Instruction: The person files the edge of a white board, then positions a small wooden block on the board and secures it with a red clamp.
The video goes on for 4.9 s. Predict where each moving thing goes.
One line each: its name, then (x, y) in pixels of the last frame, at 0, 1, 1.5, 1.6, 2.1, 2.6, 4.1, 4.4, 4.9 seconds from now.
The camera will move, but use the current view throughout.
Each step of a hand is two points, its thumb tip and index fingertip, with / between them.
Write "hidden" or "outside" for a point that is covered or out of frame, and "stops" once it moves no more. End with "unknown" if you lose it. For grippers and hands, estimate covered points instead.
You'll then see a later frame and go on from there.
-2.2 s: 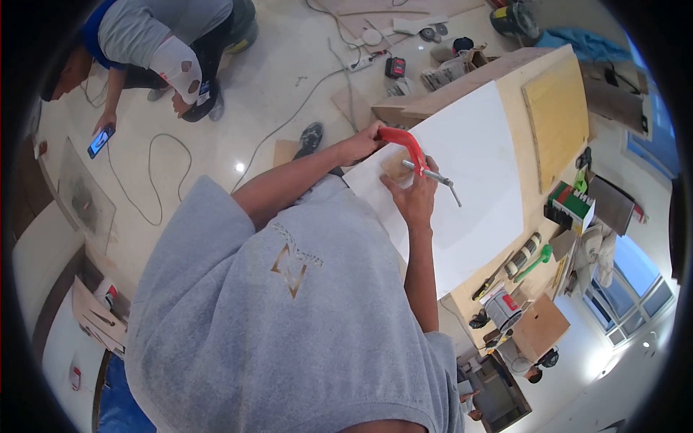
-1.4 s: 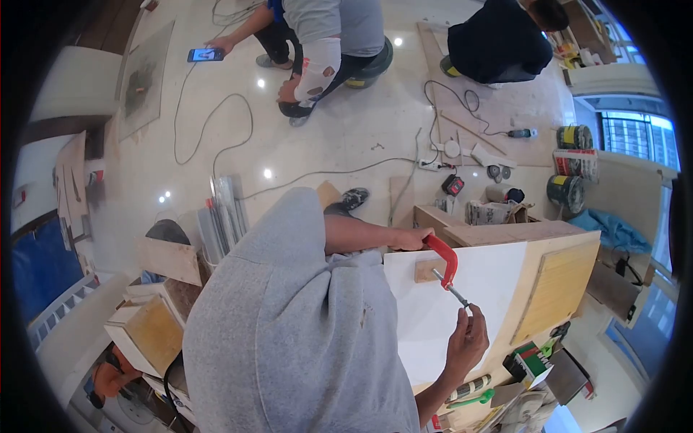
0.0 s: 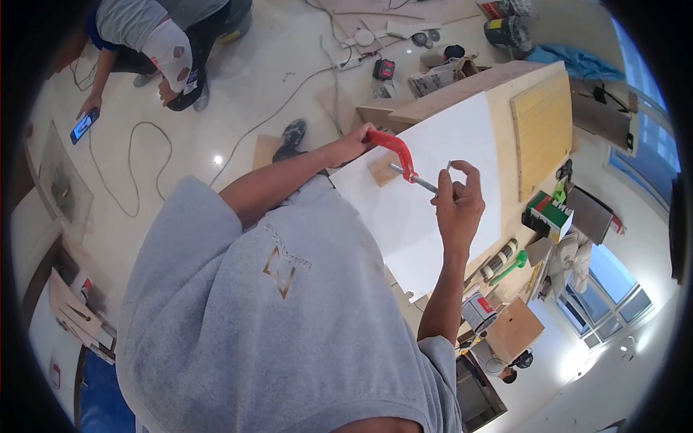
left hand: (378, 145)/(380, 139) (377, 145)/(381, 139) (382, 148)/(383, 139) (384, 148)/(384, 138) (383, 147)/(385, 139) (384, 148)/(384, 138) (372, 147)/(385, 136) (399, 165)/(409, 153) (402, 167)/(405, 159)
right hand: (443, 174)/(451, 165) (425, 199)/(428, 222) (419, 223)/(433, 181) (409, 214)/(435, 185) (423, 162)/(438, 189) (440, 171)/(456, 160) (425, 194)/(447, 206) (427, 192)/(451, 205) (428, 184)/(426, 209)

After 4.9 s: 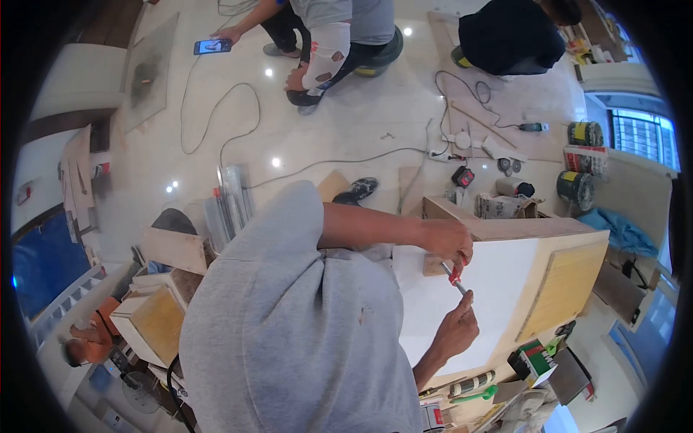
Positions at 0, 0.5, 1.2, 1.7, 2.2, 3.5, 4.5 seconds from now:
left hand: (457, 270)/(460, 265) (458, 272)/(460, 266) (456, 274)/(459, 266) (458, 273)/(459, 264) (457, 271)/(459, 265) (458, 277)/(467, 265) (463, 285)/(475, 270)
right hand: (471, 292)/(456, 310) (454, 320)/(476, 291) (453, 315)/(472, 298) (443, 296)/(469, 304) (443, 291)/(471, 301) (464, 287)/(466, 297) (467, 283)/(469, 293)

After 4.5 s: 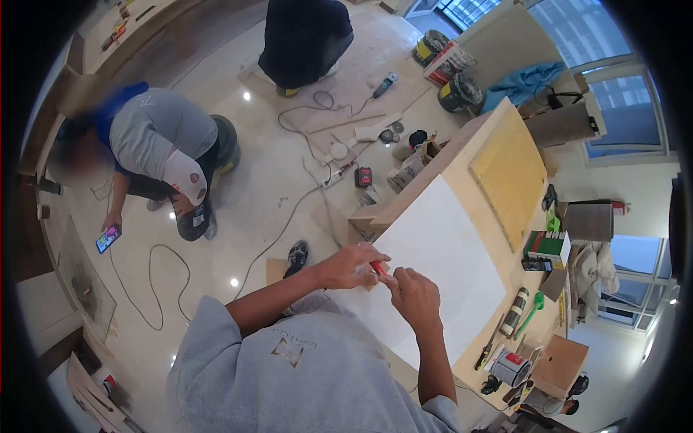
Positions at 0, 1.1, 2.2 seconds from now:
left hand: (380, 282)/(388, 259) (376, 281)/(380, 255) (379, 282)/(371, 263)
right hand: (384, 277)/(397, 281) (388, 268)/(399, 281) (393, 247)/(400, 275)

